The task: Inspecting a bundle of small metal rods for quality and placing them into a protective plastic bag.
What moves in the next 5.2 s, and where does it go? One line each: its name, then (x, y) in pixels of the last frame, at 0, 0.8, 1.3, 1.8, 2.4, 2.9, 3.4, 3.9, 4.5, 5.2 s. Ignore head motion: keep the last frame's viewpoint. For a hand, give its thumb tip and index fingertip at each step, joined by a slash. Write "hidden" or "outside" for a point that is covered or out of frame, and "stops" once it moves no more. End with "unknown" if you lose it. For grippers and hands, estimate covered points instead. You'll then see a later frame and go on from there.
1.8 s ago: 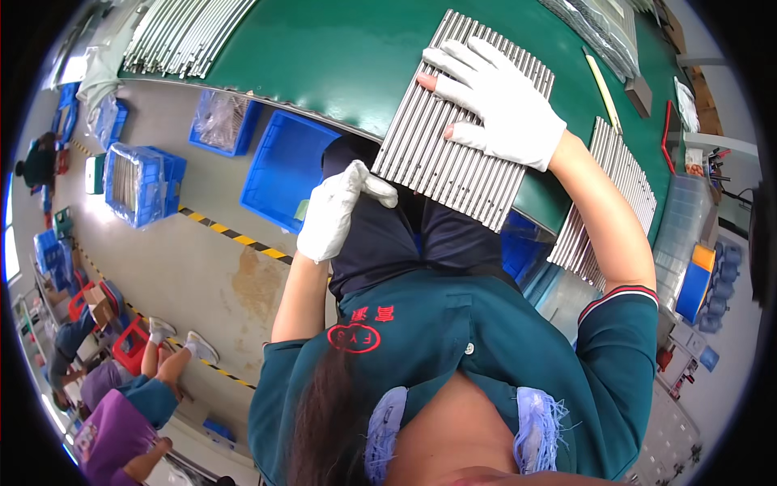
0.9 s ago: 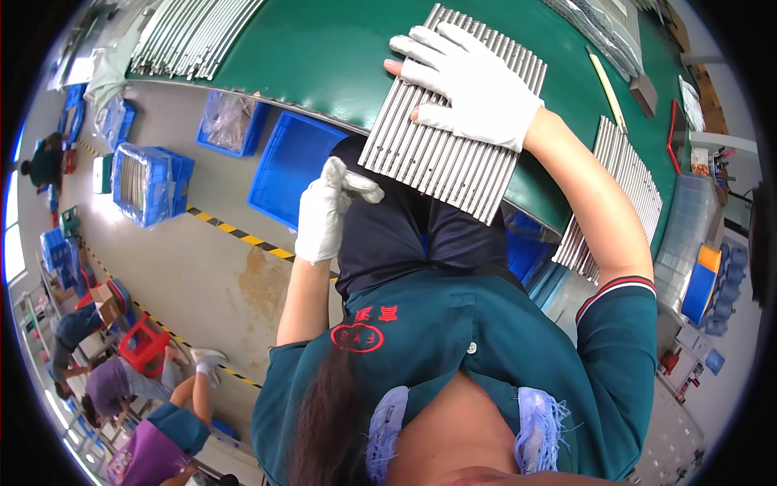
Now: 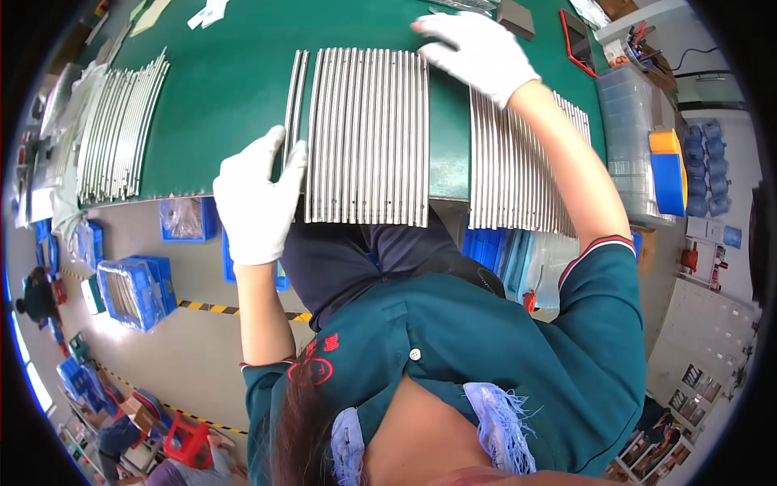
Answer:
row of metal rods: (367, 136) (433, 134) (452, 127) (453, 132) (414, 130) (403, 130) (402, 129) (386, 128) (380, 144) (390, 126)
left hand: (297, 152)/(278, 133) (345, 135)/(311, 111) (344, 123)/(311, 97) (398, 149)/(392, 103) (302, 134)/(282, 93) (306, 133)/(278, 91) (309, 132)/(283, 91) (372, 208)/(346, 149) (297, 207)/(255, 157) (305, 206)/(272, 156)
right hand: (427, 51)/(422, 26) (439, 133)/(429, 86) (423, 127)/(422, 82) (439, 167)/(431, 114) (511, 154)/(521, 101) (472, 152)/(478, 106) (534, 136)/(544, 95) (441, 201)/(421, 149) (288, 74)/(277, 40) (357, 238)/(316, 189)

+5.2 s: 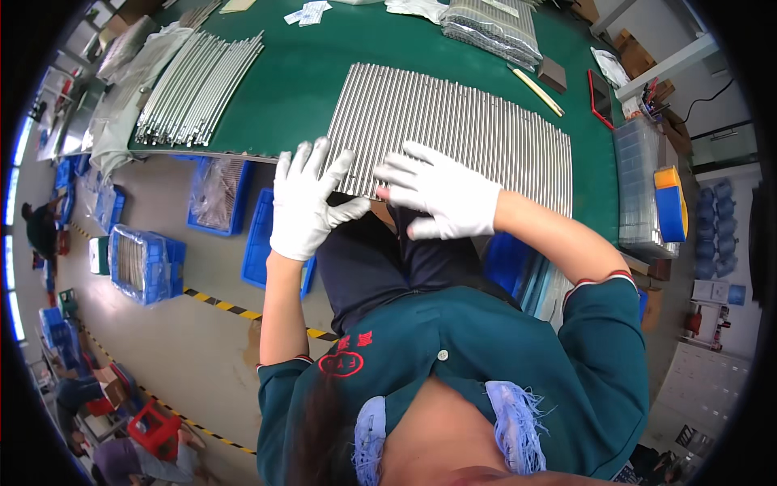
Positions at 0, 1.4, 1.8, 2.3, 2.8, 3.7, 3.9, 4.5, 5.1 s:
row of metal rods: (452, 143) (460, 154) (475, 159) (476, 160) (472, 157) (473, 156) (470, 157) (485, 164) (496, 167)
left hand: (365, 201)/(346, 149) (517, 259)/(537, 218) (447, 180)/(437, 131) (369, 131)/(349, 90) (415, 147)/(399, 108) (458, 227)/(462, 162) (461, 230)/(464, 161) (455, 222)/(462, 158) (455, 226)/(460, 162)
right hand: (408, 236)/(379, 186) (551, 216)/(559, 180) stops

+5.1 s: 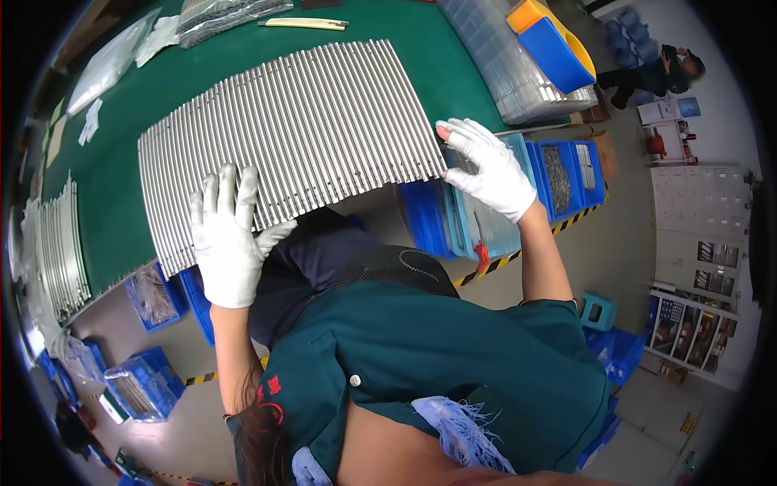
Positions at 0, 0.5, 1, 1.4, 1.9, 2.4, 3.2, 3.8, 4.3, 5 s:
row of metal rods: (289, 139) (289, 138) (288, 140) (289, 139) (290, 140) (284, 139) (284, 141) (282, 142) (279, 144) (271, 147)
right hand: (451, 173)/(440, 128) (443, 171)/(433, 123) (430, 178)/(422, 124) (457, 162)/(447, 119) (440, 165)/(430, 121) (424, 174)/(417, 129) (399, 178)/(384, 139) (383, 180)/(361, 143) (365, 190)/(338, 153) (343, 195)/(310, 161)

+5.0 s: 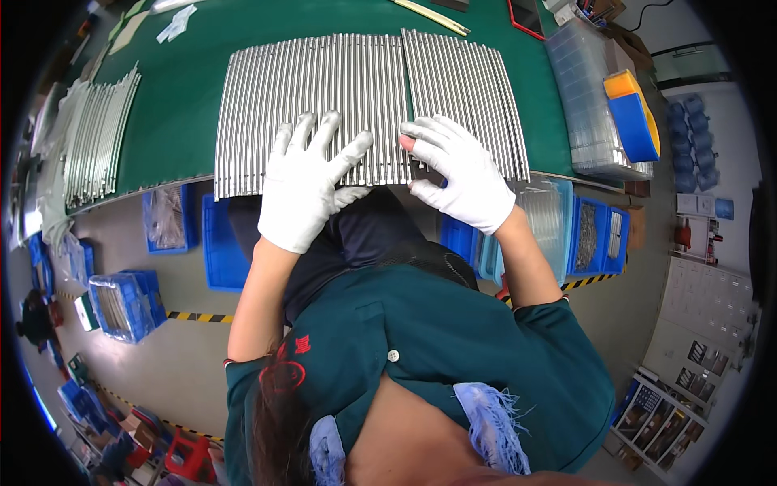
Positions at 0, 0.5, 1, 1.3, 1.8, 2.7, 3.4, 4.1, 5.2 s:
row of metal rods: (370, 112) (367, 107) (363, 106) (360, 106) (362, 103) (359, 102) (362, 101) (363, 97) (365, 93)
left hand: (359, 187)/(369, 132) (356, 184)/(370, 131) (360, 182)/(366, 134) (363, 179)/(351, 127) (343, 192)/(332, 142) (175, 88)/(212, 68) (178, 89)/(215, 65) (183, 87)/(219, 61) (190, 87)/(217, 60)
right hand: (421, 181)/(406, 139) (400, 176)/(384, 137) (382, 178)/(368, 135) (375, 173)/(358, 131) (354, 176)/(332, 134) (330, 179)/(305, 139) (309, 183)/(283, 144) (290, 184)/(262, 148) (258, 182)/(233, 156)

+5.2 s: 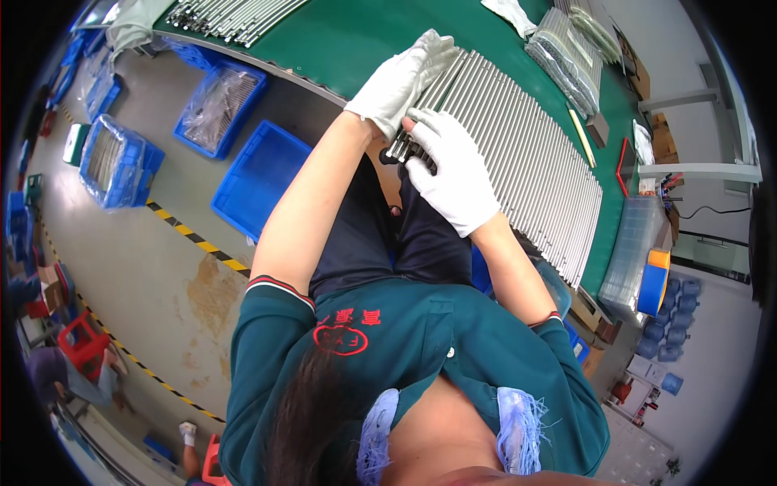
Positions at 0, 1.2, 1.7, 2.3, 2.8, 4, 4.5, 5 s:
single metal rod: hidden (394, 33) (348, 12) (340, 12) (333, 13) stops
left hand: (426, 38)/(442, 35) (334, 67)/(343, 98) (312, 43)/(281, 47) (376, 23)/(380, 13) (462, 23)/(460, 18) (467, 34)/(457, 25) (464, 31)/(454, 22) (496, 32)/outside
right hand: (409, 161)/(409, 124) (423, 180)/(428, 143) (546, 242)/(561, 222) (572, 197)/(585, 168) outside outside outside unknown

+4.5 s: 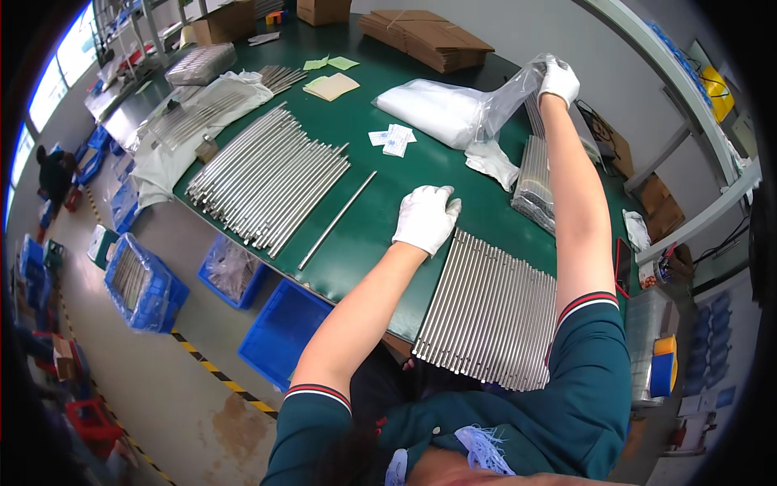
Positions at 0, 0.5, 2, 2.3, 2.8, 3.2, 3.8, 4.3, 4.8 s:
clear plastic bag: (504, 103) (599, 124) (530, 344) (510, 335) (526, 342) (526, 340) (563, 338) (514, 350) (498, 347)
left hand: (459, 202)/(449, 191) (486, 210)/(464, 168) (485, 371)/(472, 346) (529, 409)/(522, 392) (516, 407)/(502, 401) (509, 415)/(498, 409) (498, 398)/(489, 390) (498, 383)/(505, 370) (469, 385)/(490, 370)
right hand: (552, 56)/(554, 60) (668, 119)/(668, 118) (519, 365)/(507, 358) (525, 356)/(514, 350) (530, 357)/(522, 347) (528, 357)/(525, 347) (522, 394)/(524, 373) (538, 386)/(538, 375) (504, 388)/(515, 367)

